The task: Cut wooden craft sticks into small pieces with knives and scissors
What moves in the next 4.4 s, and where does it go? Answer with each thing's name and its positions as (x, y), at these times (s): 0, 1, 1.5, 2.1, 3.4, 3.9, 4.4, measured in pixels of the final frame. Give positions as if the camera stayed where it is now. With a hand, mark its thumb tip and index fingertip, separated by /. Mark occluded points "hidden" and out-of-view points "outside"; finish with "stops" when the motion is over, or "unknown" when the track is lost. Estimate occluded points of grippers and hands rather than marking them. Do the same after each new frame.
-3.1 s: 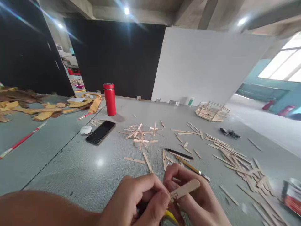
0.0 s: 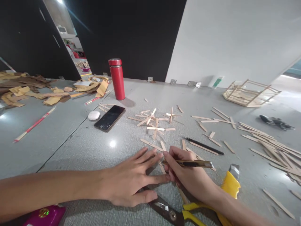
slim yellow craft knife: (190, 163) (215, 174) (190, 163) (187, 165) (189, 173) (193, 171) (192, 177)
left hand: (157, 199)/(175, 178) (157, 212)/(175, 184) (162, 213)/(171, 173) (160, 214)/(170, 173) (154, 203)/(170, 172) (153, 202)/(172, 174) (152, 199)/(172, 173)
right hand: (162, 152)/(170, 168) (174, 156)/(182, 167) (160, 153)/(169, 167) (160, 152)/(169, 167) (160, 156)/(171, 169) (162, 153)/(174, 168) (162, 156)/(172, 169)

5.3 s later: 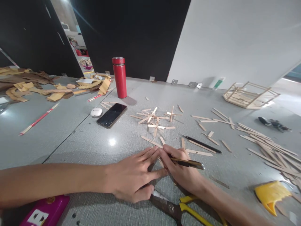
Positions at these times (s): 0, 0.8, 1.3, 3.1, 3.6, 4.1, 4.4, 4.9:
slim yellow craft knife: (185, 163) (187, 155) (182, 160) (192, 145) stops
large yellow utility knife: (272, 193) (272, 193) (272, 193) hidden (295, 181) (204, 154) (192, 155) (193, 153)
left hand: (152, 190)/(171, 172) (153, 188)/(169, 171) (153, 188)/(170, 172) (151, 190)/(173, 177) (155, 196)/(172, 176) (157, 191)/(169, 168) stops

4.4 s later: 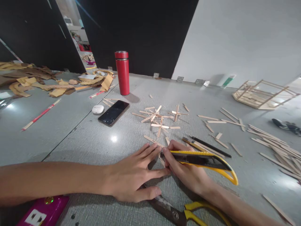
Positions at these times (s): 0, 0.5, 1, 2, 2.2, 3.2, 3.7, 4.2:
large yellow utility knife: (201, 160) (200, 157) (198, 157) (197, 160) (199, 166) (197, 162) (202, 164) (224, 177)
left hand: (161, 195)/(175, 171) (161, 197)/(173, 170) (161, 195)/(172, 170) (156, 190)/(172, 170) (156, 189)/(172, 170) (154, 187)/(171, 170) (154, 186)/(171, 169) (158, 183)/(159, 182)
right hand: (163, 149)/(170, 161) (163, 148)/(170, 161) (163, 147)/(170, 161) (162, 150)/(170, 161) (163, 152)/(170, 164) (164, 152)/(168, 162) (163, 153)/(170, 164) (174, 143)/(174, 148)

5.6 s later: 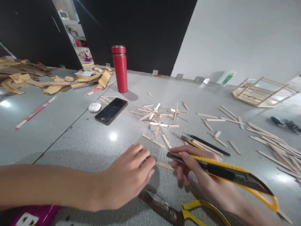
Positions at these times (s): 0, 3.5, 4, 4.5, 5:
notched wooden craft stick: (162, 164) (167, 172) stops
large yellow utility knife: (226, 173) (208, 165) (207, 163) (207, 165) (207, 162)
left hand: (154, 169)/(157, 168) (155, 187)/(172, 173) stops
right hand: (180, 151)/(172, 154) (165, 154)/(172, 165) (165, 154)/(172, 165) (165, 151)/(175, 165) (165, 154)/(173, 165)

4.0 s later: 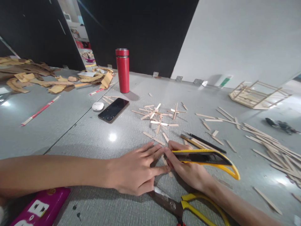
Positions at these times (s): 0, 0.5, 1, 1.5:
large yellow utility knife: (204, 158) (204, 160) (204, 157) (198, 185)
left hand: (156, 182)/(172, 168) (155, 182)/(172, 168) (155, 181)/(171, 168) (153, 163)/(153, 168)
right hand: (165, 150)/(172, 161) (166, 147)/(175, 161) (165, 150)/(173, 160) (168, 148)/(164, 154)

